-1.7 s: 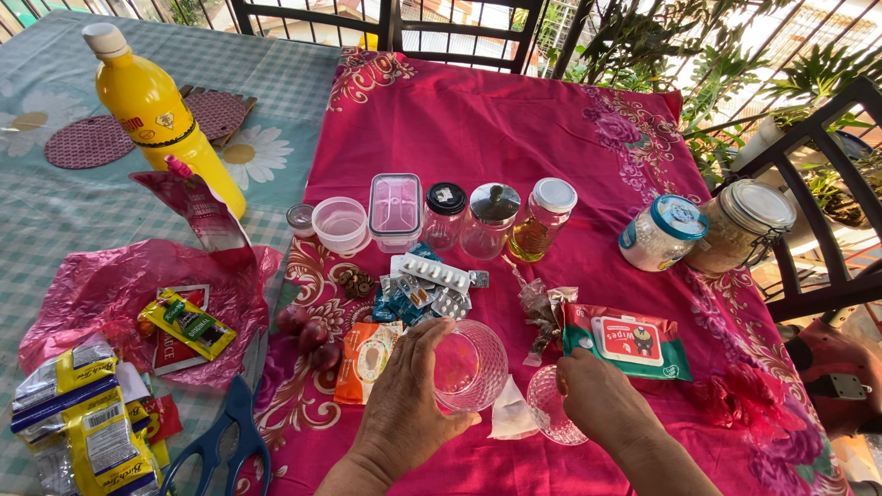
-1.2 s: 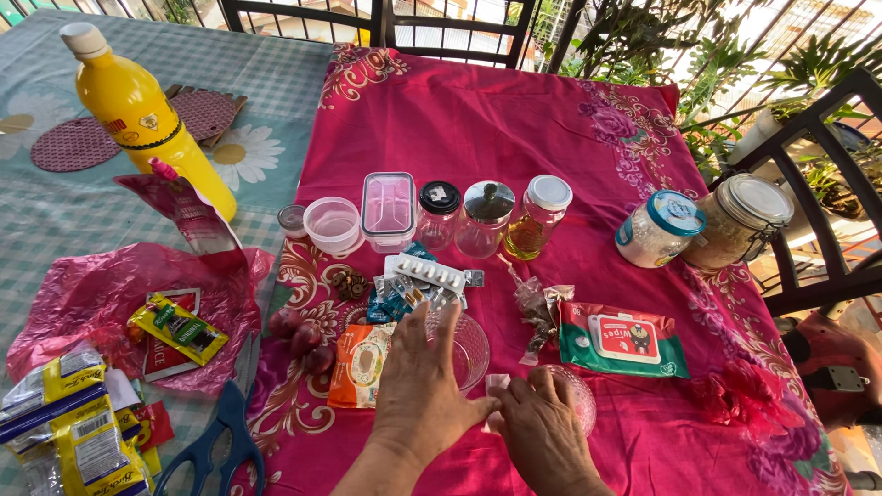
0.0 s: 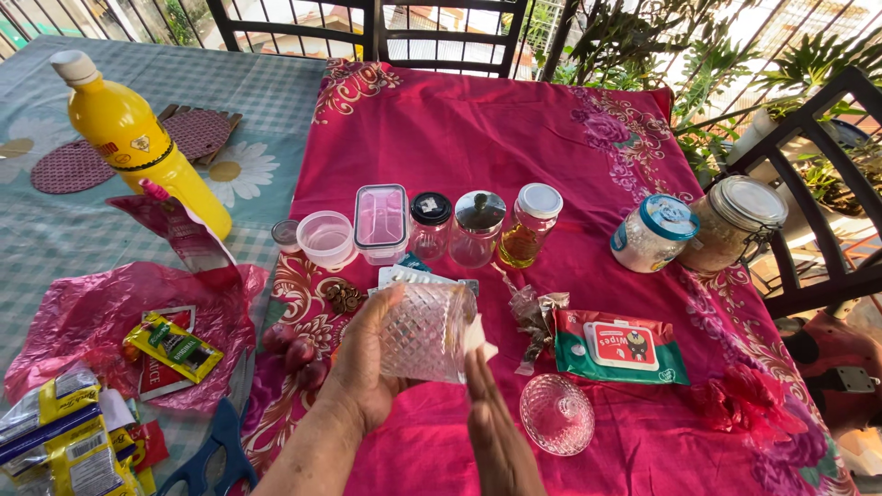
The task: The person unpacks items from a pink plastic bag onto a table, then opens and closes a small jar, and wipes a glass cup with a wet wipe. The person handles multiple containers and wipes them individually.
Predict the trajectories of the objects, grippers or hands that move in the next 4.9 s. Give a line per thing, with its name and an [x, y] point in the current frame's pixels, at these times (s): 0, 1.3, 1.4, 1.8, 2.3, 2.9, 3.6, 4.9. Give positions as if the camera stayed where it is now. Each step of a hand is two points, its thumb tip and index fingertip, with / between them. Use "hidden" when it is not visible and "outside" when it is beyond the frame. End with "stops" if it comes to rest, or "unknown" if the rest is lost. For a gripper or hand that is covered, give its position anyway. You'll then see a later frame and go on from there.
patterned glass cup: [425, 332] [439, 392] [439, 392] [439, 392] [439, 392] [439, 392] [471, 382] [468, 351]
white wet wipe: [475, 340] [444, 335] [441, 321] [445, 327] [474, 346] [448, 382] [462, 389] [455, 357]
left hand: [392, 285]/[419, 297] [465, 375]/[437, 350] [456, 359]/[442, 347] [394, 306]/[415, 318] [471, 317]/[462, 358] [381, 350]/[373, 364] [425, 349]/[471, 372] [434, 340]/[463, 335]
right hand: [489, 401]/[476, 350] [489, 336]/[483, 323] [479, 336]/[474, 324] [512, 334]/[510, 326] [508, 347]/[485, 347] [444, 427]/[444, 417] [474, 446]/[455, 410] [497, 371]/[483, 363]

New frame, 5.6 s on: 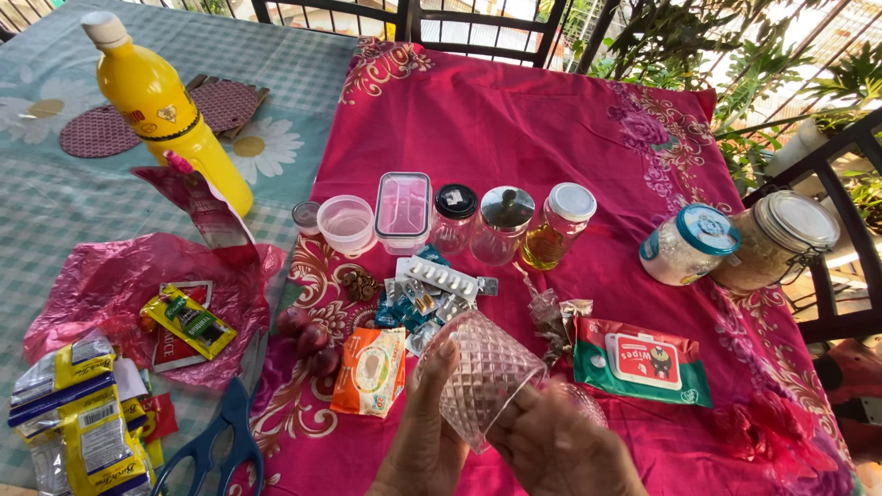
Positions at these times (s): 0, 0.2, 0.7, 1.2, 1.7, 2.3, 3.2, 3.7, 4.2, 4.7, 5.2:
patterned glass cup: [482, 375] [490, 387] [487, 370] [472, 363] [454, 379] [478, 365] [492, 341] [495, 347] [495, 349] [515, 341] [505, 343]
white wet wipe: hidden hidden hidden hidden [453, 399] [485, 381] [537, 351] [507, 355] [506, 336] [505, 321] [496, 318]
left hand: [444, 348]/[460, 327] [460, 360]/[448, 341] [457, 350]/[464, 328] [429, 331]/[462, 341] [409, 341]/[449, 349] [441, 326]/[465, 331] [437, 300]/[478, 304] [440, 306]/[480, 310] [452, 320]/[476, 307] [476, 329]/[431, 324] [498, 327]/[460, 309]
right hand: [564, 382]/[479, 381] [615, 363]/[492, 380] [628, 369]/[488, 347] [464, 454]/[475, 414] [491, 408]/[464, 386] [470, 411]/[456, 409] [536, 360]/[529, 327] [508, 367]/[495, 352] [483, 373]/[469, 343] [534, 367]/[526, 337] [533, 361]/[522, 331]

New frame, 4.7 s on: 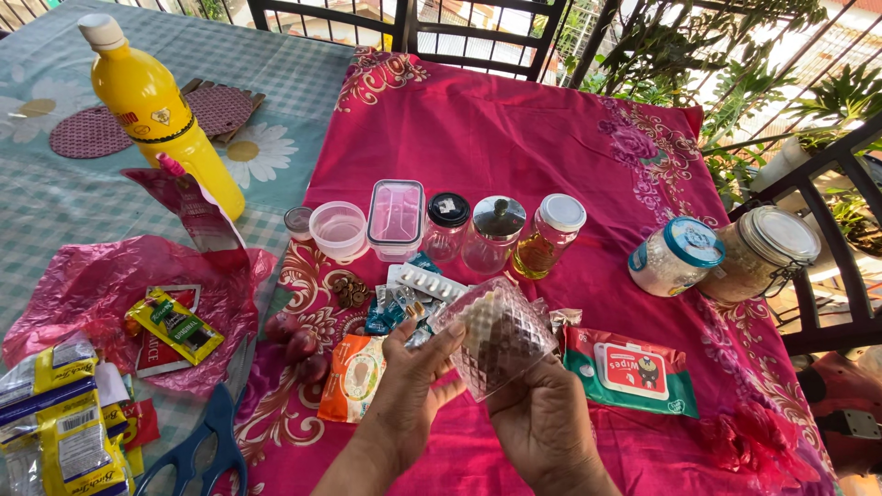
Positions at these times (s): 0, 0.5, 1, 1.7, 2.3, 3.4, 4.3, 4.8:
patterned glass cup: [493, 336] [484, 338] [485, 320] [471, 347] [465, 344] [458, 356] stops
white wet wipe: [482, 316] [475, 314] [490, 319] [516, 327] [704, 367] [744, 442] stops
left hand: [455, 324]/[415, 321] [476, 321]/[443, 306] [475, 284]/[462, 288] [443, 299]/[485, 305] [413, 323]/[473, 337] [571, 405]/[565, 394] [347, 416]/[318, 374] [357, 409]/[321, 362]
right hand: [513, 363]/[506, 334] [513, 357]/[503, 329] [464, 348]/[466, 307] [529, 338]/[517, 315] [705, 376]/[709, 360] [761, 452]/[766, 427] [364, 384]/[359, 377] [348, 378]/[353, 373]

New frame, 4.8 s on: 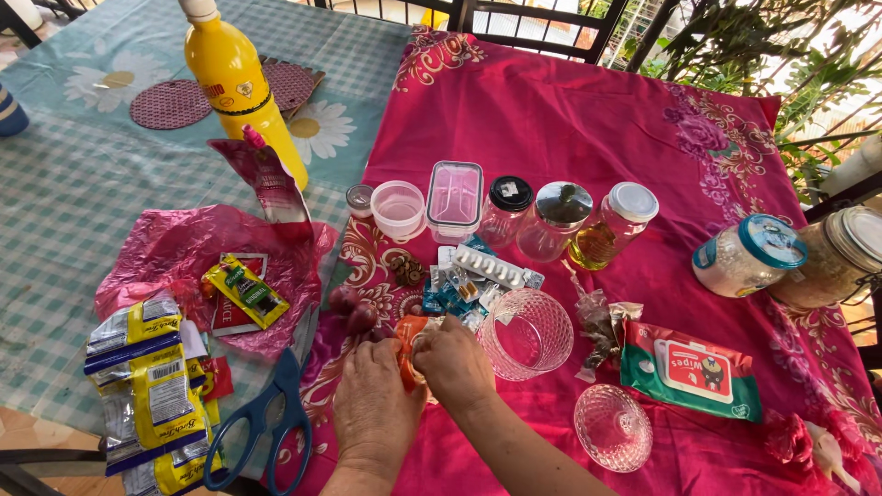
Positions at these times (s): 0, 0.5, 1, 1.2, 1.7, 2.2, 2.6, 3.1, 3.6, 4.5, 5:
orange wipes packet: [418, 351] [443, 323] [454, 317] [471, 321] [474, 314] [481, 334] [470, 350] [464, 341] [449, 341] [440, 352] [429, 316]
white wet wipe: hidden [447, 317] [471, 306] [476, 298] [487, 298] [502, 296] [489, 295] [483, 292] [458, 290] [533, 246] [501, 423]
left hand: [426, 386]/[393, 338] [463, 336]/[436, 287] [482, 321]/[459, 300] [488, 312]/[471, 299] [492, 309]/[475, 298] [511, 323]/[488, 298] [486, 316]/[474, 327] [492, 318]/[471, 306] [461, 322]/[453, 299] [426, 305]/[432, 332] [414, 292]/[411, 276]
right hand: [416, 355]/[420, 351] [462, 314]/[466, 313] [478, 289]/[482, 299] [492, 282]/[492, 290] [492, 300]/[504, 296] [525, 264]/[519, 269] [511, 261]/[487, 274] [502, 261]/[499, 260] [491, 273]/[494, 276] [593, 211]/[591, 212] [445, 344]/[432, 316]

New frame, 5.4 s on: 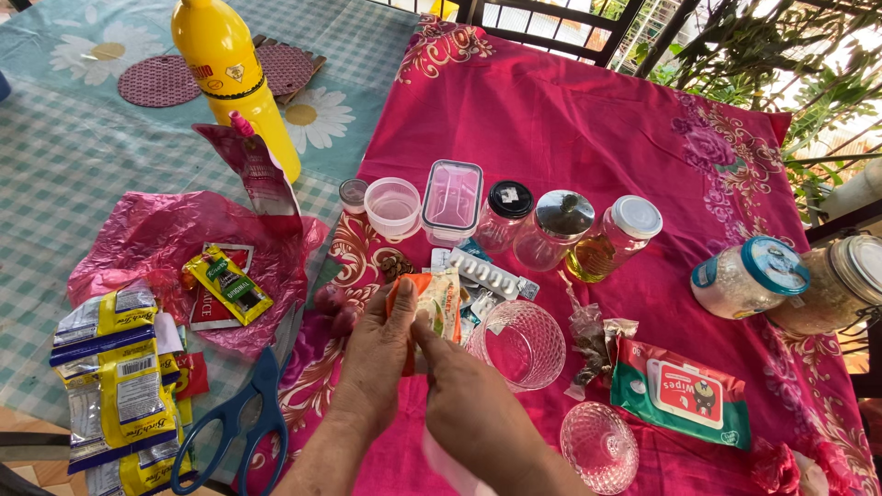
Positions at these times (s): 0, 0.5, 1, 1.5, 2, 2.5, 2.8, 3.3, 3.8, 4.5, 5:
patterned glass cup: [518, 346] [518, 346] [518, 346] [518, 346] [518, 346] [518, 325] [546, 330] [559, 302] [528, 307] [530, 313] [543, 312]
orange wipes packet: [426, 314] [416, 381] [395, 379] stops
white wet wipe: [452, 466] [535, 341] [534, 287] [595, 303] [673, 320] [585, 346] [603, 290] [603, 324] [595, 258] [598, 286] [568, 339]
left hand: [403, 289]/[421, 291] [427, 361]/[393, 314] [515, 251]/[509, 255] [564, 250]/[543, 260] [574, 390]/[480, 298] [573, 364]/[488, 292] [599, 367]/[523, 282] [600, 315]/[502, 247] [566, 298]/[507, 247] [592, 316]/[537, 270] [590, 333]/[524, 260]
right hand: [439, 387]/[419, 324] [521, 299]/[499, 256] [555, 267]/[553, 217] [635, 306]/[589, 269] [680, 311]/[669, 304] [589, 344]/[561, 350] [641, 309]/[582, 285] [621, 287]/[576, 272] [624, 264]/[567, 248] [605, 311]/[575, 286] [590, 296]/[541, 279]

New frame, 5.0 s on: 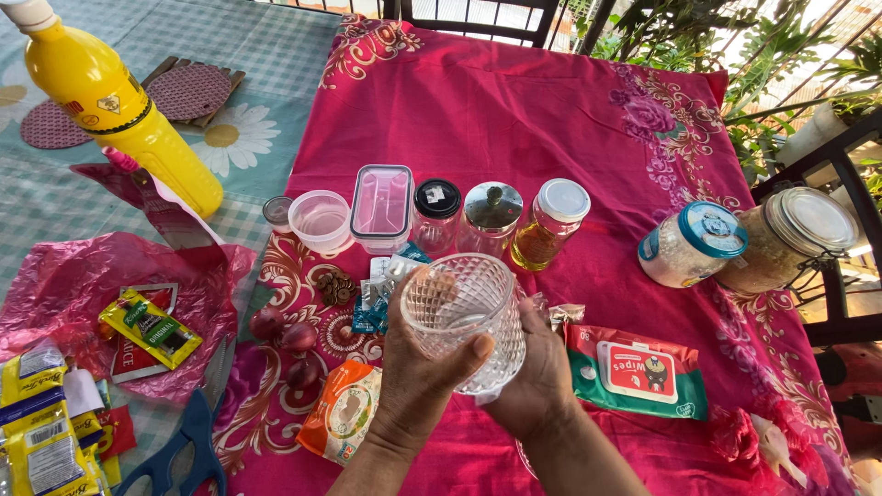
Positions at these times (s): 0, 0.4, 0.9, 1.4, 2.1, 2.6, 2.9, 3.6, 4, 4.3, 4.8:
patterned glass cup: [463, 321] [429, 309] [450, 323] [460, 337] [471, 324] [458, 334] [457, 325] [440, 356] [444, 363] [441, 363] [453, 364]
white wet wipe: [496, 344] [501, 359] [507, 385] [460, 340] [465, 350] [466, 328] [447, 319] [434, 351] [433, 338] [441, 411] [450, 400]
left hand: [491, 344]/[437, 269] [466, 336]/[400, 261] [489, 384]/[407, 279] [487, 402]/[435, 286] [436, 285]/[453, 277] [427, 299]/[433, 273] [415, 287]/[426, 285] [389, 304]/[438, 324] [403, 310]/[445, 332] [400, 308]/[437, 332] [419, 393]/[400, 382]
right hand: [514, 297]/[462, 286] [550, 318]/[475, 308] [516, 352]/[502, 347] [439, 377]/[447, 347] [477, 324]/[456, 313] [486, 314]/[473, 311] [443, 353]/[441, 329] [485, 415]/[419, 395] [447, 399]/[419, 357] [450, 436]/[427, 413] [466, 421]/[450, 414]

